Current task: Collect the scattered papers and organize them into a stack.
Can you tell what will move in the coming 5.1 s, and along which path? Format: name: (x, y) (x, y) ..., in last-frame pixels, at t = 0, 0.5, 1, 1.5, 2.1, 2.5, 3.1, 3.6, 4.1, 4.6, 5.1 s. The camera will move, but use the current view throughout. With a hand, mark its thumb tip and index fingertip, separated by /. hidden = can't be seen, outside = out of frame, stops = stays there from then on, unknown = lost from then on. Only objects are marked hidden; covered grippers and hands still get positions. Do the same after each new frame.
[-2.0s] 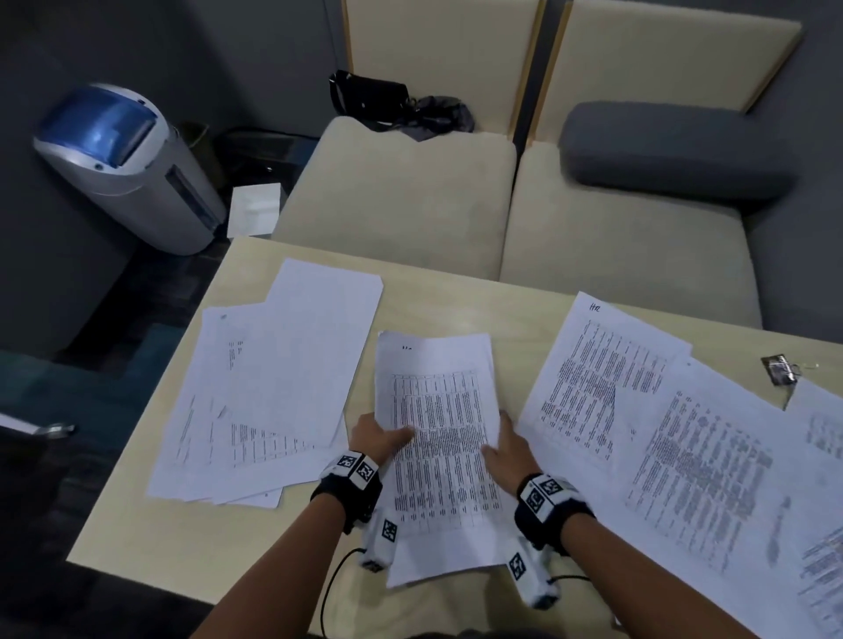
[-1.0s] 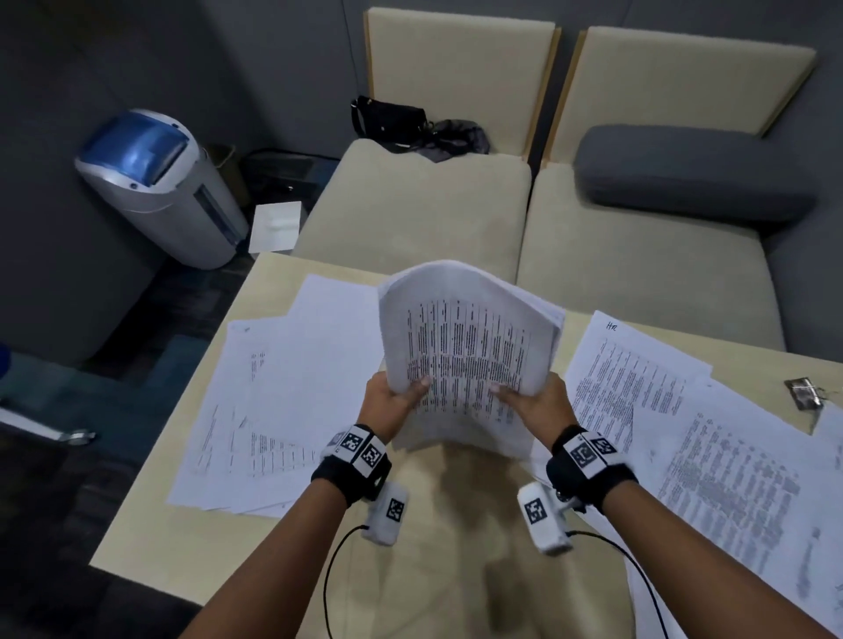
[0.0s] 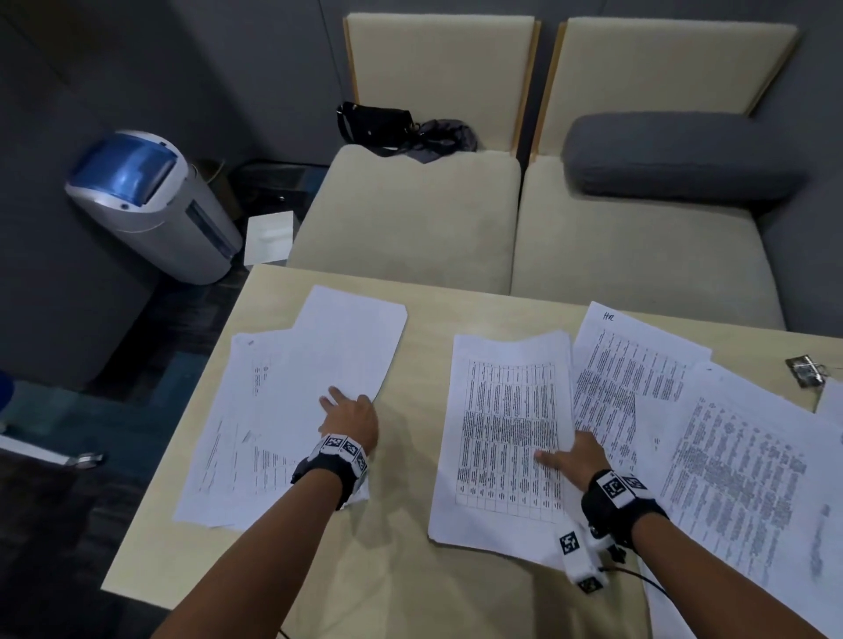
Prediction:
thick stack of printed papers: (507, 441) (530, 441) (507, 443) (507, 437) (483, 447) (493, 450) (492, 469) (489, 374) (507, 373) (507, 359) (501, 377)
printed sheet with blank back: (329, 373) (495, 389) (511, 441) hidden hidden hidden hidden hidden hidden hidden hidden
small bunch of printed sheets: (244, 437) (244, 437) (244, 437) (275, 420) (300, 420) (329, 382) (494, 470) hidden hidden hidden hidden
left hand: (357, 415)/(352, 409) (474, 403)/(497, 407) (442, 466)/(437, 477) (372, 407)/(366, 417) (260, 444)/(217, 438) (288, 412)/(283, 400) (448, 473)/(430, 458) (457, 395)/(445, 358) (466, 383)/(458, 351) (455, 365)/(442, 375) (396, 366)/(367, 352)
right hand: (533, 455)/(564, 440) (544, 435)/(545, 435) (569, 409)/(563, 417) (547, 435)/(549, 423) (515, 439)/(517, 424) (527, 442)/(529, 430) (517, 440)/(529, 422) (543, 400)/(552, 385) (540, 387)/(555, 351) (574, 346)/(613, 295) (600, 358)/(607, 327)

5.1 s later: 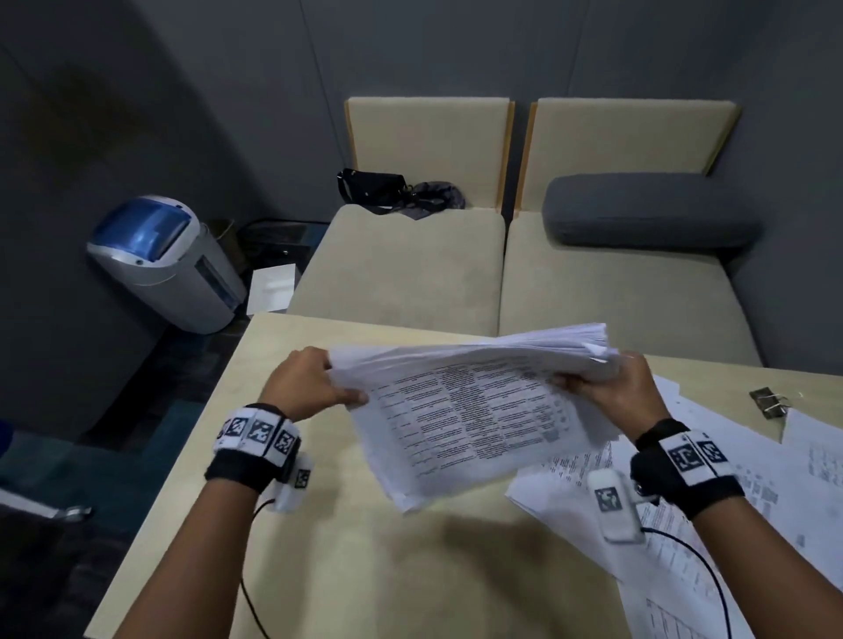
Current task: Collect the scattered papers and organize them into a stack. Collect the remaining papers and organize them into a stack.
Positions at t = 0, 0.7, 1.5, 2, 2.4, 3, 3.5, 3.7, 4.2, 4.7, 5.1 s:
thick stack of printed papers: (474, 411) (459, 429) (455, 414) (456, 419) (361, 415) (318, 424) stops
loose stack of printed papers: (751, 494) (751, 494) (751, 494) (751, 494) (751, 494) (751, 494) (751, 494) (715, 517) (677, 504) (685, 495) (713, 387)
left hand: (374, 401)/(349, 389) (394, 442)/(377, 420) (398, 412)/(384, 405) (381, 437)/(379, 439) (307, 469)/(301, 470) (335, 507)/(324, 559) (537, 456)/(522, 462) (557, 449)/(530, 433) (589, 469)/(562, 431) (673, 471)/(642, 465) (668, 402)/(652, 386)
right hand: (553, 387)/(558, 360) (530, 453)/(533, 428) (516, 426)/(530, 419) (525, 457)/(538, 449) (503, 383)/(506, 364) (561, 497)/(556, 484) (816, 609)/(811, 605) outside (780, 545)/(802, 538) (730, 529)/(742, 517) (792, 432)/(803, 416)

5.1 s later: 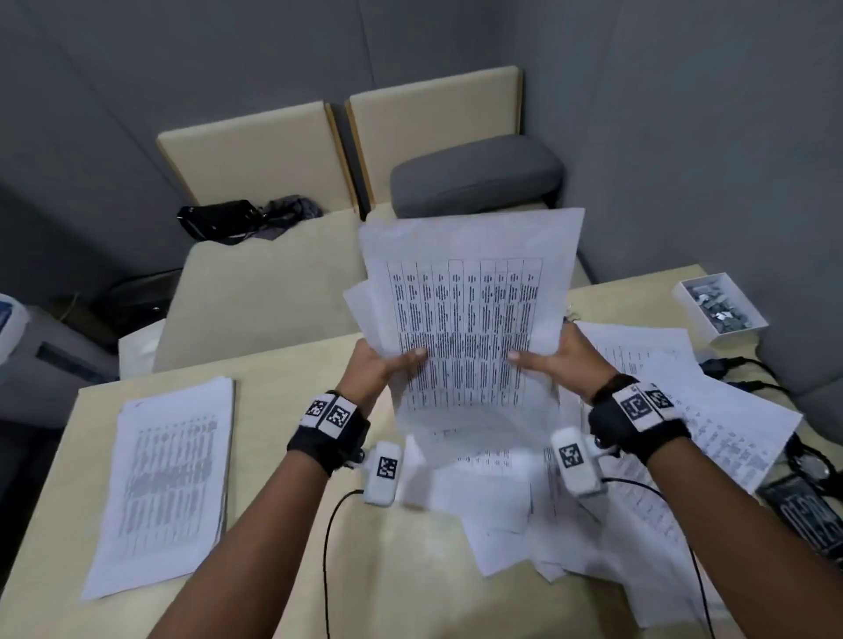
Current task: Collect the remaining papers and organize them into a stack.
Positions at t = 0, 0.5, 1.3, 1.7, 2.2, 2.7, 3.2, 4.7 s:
loose stack of printed papers: (468, 329) (468, 379) (388, 399) (383, 488) (354, 495) (359, 505) (366, 488) (349, 501)
printed sheet marked HR: hidden (465, 450) (465, 450) (449, 405) (426, 362) (355, 489) (352, 482) (331, 498)
printed sheet: hidden hidden hidden hidden hidden (467, 404) (465, 411) (443, 402)
left hand: (423, 355)/(417, 345) (435, 408)/(427, 380) (337, 392)/(338, 400) (339, 468)/(338, 476) (320, 488)/(312, 494) (332, 452)/(338, 469) (335, 475)/(331, 476) (323, 479)/(316, 486)
right hand: (501, 351)/(518, 333) (503, 402)/(508, 378) (552, 424)/(552, 411) (474, 453)/(496, 429) (481, 390)/(481, 382) (435, 477)/(441, 456) (459, 462)/(468, 451) (475, 391)/(481, 376)

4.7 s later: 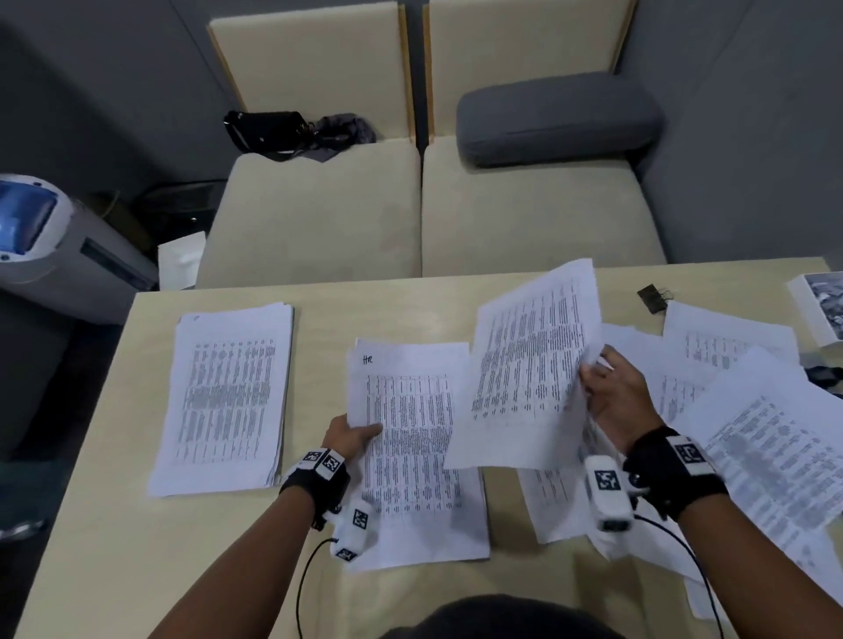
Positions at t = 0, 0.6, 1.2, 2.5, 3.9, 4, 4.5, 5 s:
loose stack of printed papers: (412, 451) (466, 450) (502, 429) (480, 401) (517, 429) (517, 381) (486, 353) (487, 344)
printed sheet: (529, 369) (466, 450) hidden hidden hidden hidden hidden hidden
fanned bunch of printed sheets: (774, 455) (774, 455) (758, 460) (715, 365) (514, 435) hidden hidden hidden
left hand: (385, 424)/(374, 428) (438, 425)/(430, 426) (473, 404)/(457, 415) (450, 383)/(440, 384) (482, 405)/(475, 396) (476, 383)/(473, 366) (454, 368)/(439, 322) (447, 352)/(445, 344)
right hand: (575, 365)/(576, 348) (508, 454)/(511, 447) (761, 487)/(823, 520) (810, 394)/(802, 400) (569, 423)/(589, 392) (571, 402)/(582, 357) (523, 365)/(531, 332) (511, 370)/(522, 358)

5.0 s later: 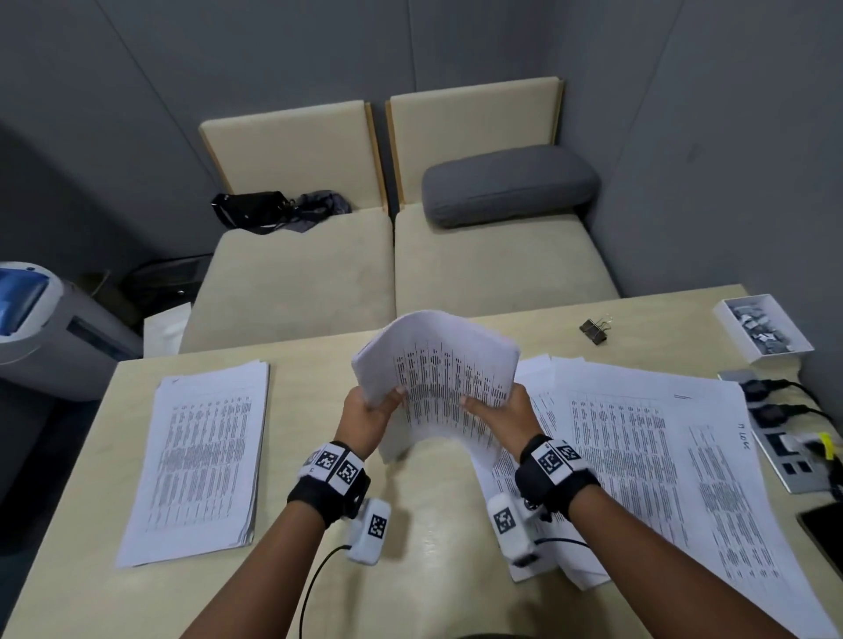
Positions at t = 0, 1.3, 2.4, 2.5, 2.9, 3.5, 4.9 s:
loose stack of printed papers: (437, 378) (442, 509) (437, 507) (436, 510) (458, 503) (447, 518) (454, 511)
printed sheets with large HR mark: (622, 455) (593, 454) (571, 381) (550, 382) (468, 493) (457, 512) (462, 510)
printed sheet: hidden (511, 420) (511, 420) (511, 420) (511, 420) (536, 443) (608, 354)
left hand: (402, 389)/(400, 382) (402, 477)/(388, 491) (396, 478)/(383, 488) (398, 477)/(385, 482) (406, 430)/(415, 448) (404, 484)/(397, 482) (413, 470)/(404, 482)
right hand: (461, 400)/(468, 389) (635, 504)/(673, 476) (596, 387)/(617, 359) (585, 386)/(600, 368) (509, 494)/(522, 455) (548, 447)/(567, 423) (615, 385)/(634, 373)

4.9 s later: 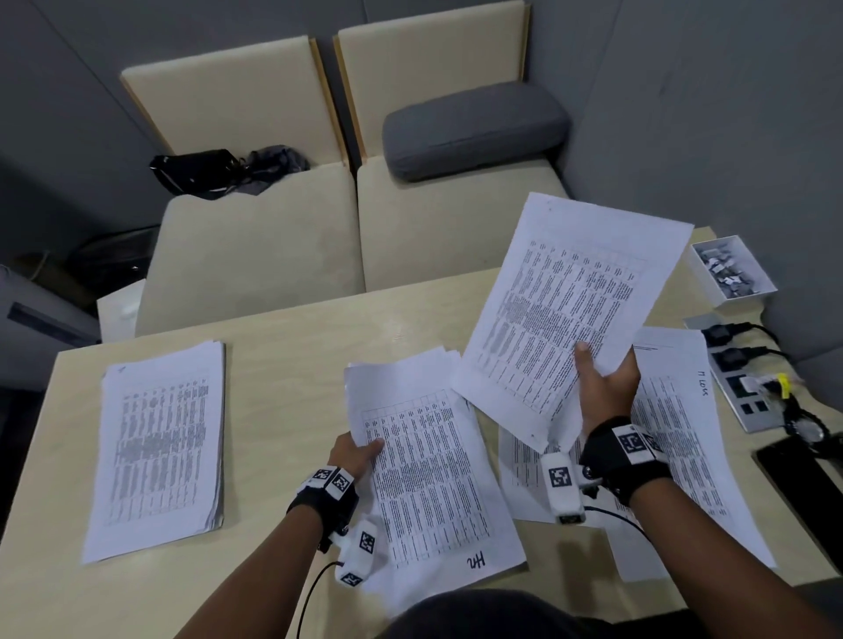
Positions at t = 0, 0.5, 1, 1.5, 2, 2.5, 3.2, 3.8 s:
loose stack of printed papers: (425, 477) (454, 474) (437, 468) (432, 472) (424, 478) (447, 474) stops
printed sheet: (566, 316) (459, 473) hidden hidden hidden hidden hidden hidden
printed sheet marked HR: (682, 455) (682, 455) (691, 441) (644, 444) (646, 400) (521, 464) (470, 469) (465, 468)
printed sheet: hidden (579, 418) (579, 418) (579, 418) (579, 418) (579, 418) (561, 412) (561, 346)
left hand: (382, 441)/(374, 453) (440, 429)/(424, 432) (403, 444)/(392, 438) (397, 445)/(384, 444) (391, 452)/(382, 449) (389, 422)/(391, 438) (397, 458)/(388, 455) (396, 457)/(388, 453)
right hand: (580, 343)/(599, 329) (487, 477)/(499, 436) (688, 450)/(717, 428) (607, 461)/(659, 416) (595, 383)/(607, 380) (504, 466)/(529, 428) (576, 439)/(622, 397) (587, 360)/(616, 343)

